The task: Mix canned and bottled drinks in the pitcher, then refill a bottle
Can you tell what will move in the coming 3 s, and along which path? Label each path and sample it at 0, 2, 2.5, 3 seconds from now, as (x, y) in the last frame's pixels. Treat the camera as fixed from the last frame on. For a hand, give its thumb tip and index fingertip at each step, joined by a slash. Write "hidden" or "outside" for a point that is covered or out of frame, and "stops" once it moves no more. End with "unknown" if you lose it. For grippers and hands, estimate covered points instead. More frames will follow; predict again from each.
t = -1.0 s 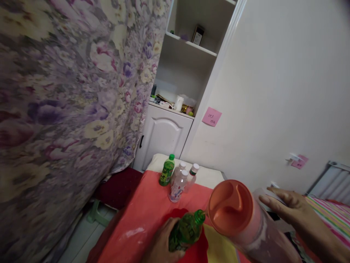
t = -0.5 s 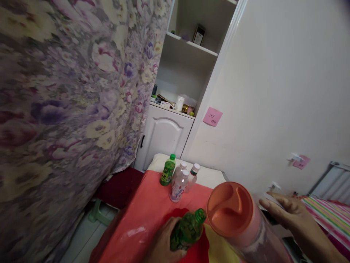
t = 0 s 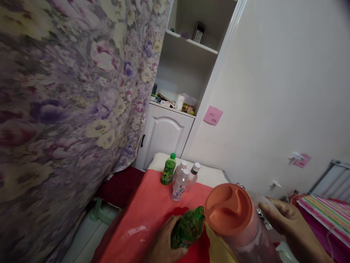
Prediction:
clear pitcher with orange lid: (242, 230) (247, 240) stops
green bottle cap: hidden outside outside (219, 245)
left hand: (183, 253)/(188, 224) (190, 237)/(185, 215) (191, 241)/(189, 217) (192, 245)/(188, 217)
right hand: (258, 201)/(265, 222) outside unknown

